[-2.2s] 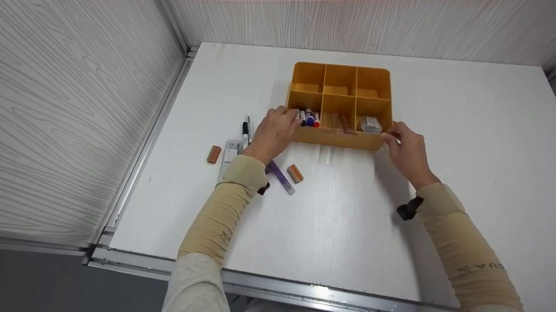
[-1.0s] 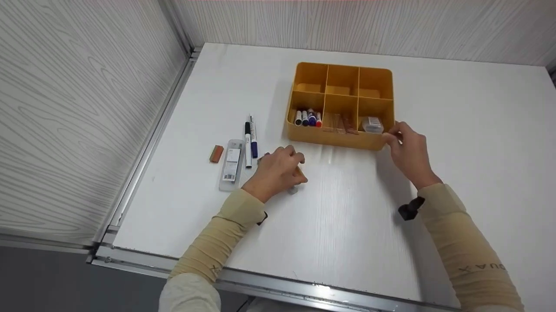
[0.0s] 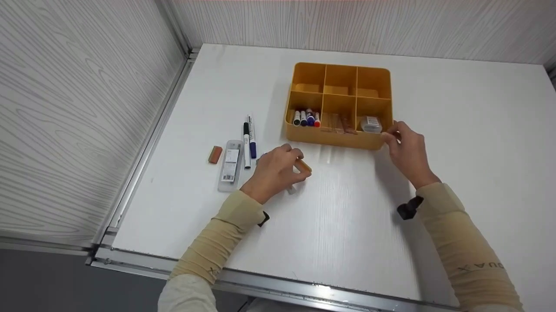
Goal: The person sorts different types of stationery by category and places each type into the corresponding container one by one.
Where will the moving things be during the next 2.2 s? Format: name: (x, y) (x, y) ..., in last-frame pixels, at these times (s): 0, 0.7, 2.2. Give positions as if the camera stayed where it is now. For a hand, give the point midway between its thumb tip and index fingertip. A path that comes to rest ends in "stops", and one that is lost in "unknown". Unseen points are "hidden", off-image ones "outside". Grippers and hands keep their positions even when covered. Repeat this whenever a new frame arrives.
orange eraser: (302, 166) (304, 134) hidden
left hand: (301, 163) (301, 130) (310, 81)

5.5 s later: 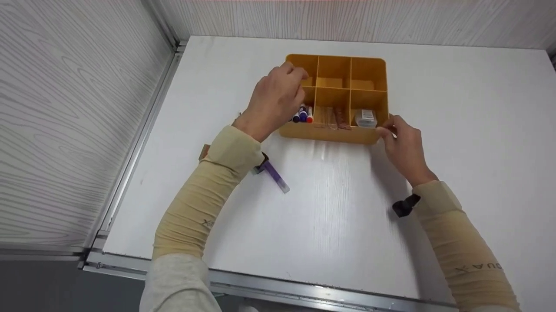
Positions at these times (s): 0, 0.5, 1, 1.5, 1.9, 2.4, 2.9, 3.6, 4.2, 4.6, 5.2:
purple highlighter pen: (275, 174) (275, 174) (275, 174) (260, 170) (264, 169) (267, 166) (271, 167) (255, 149) (261, 116) (272, 115) (279, 113)

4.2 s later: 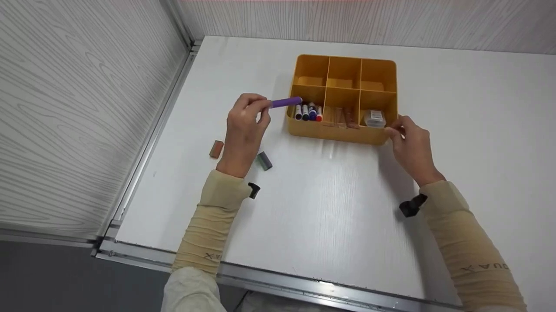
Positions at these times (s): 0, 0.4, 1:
purple highlighter pen: (278, 103) (287, 105) (293, 104)
left hand: (268, 103) (280, 104) (295, 110)

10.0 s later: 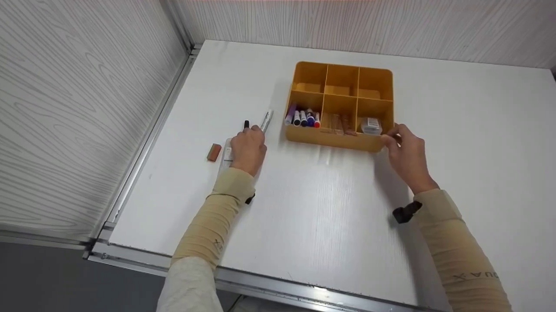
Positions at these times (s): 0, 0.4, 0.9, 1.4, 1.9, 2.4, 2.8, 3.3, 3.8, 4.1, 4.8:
white marker with blue cap: (264, 125) (259, 116) (268, 93) (294, 100) (301, 106) (299, 107) (299, 108) (295, 112) stops
left hand: (253, 134) (248, 127) (253, 108) (273, 109) (286, 112) (291, 109) (293, 111) (273, 97) (245, 119) (242, 136) (246, 143)

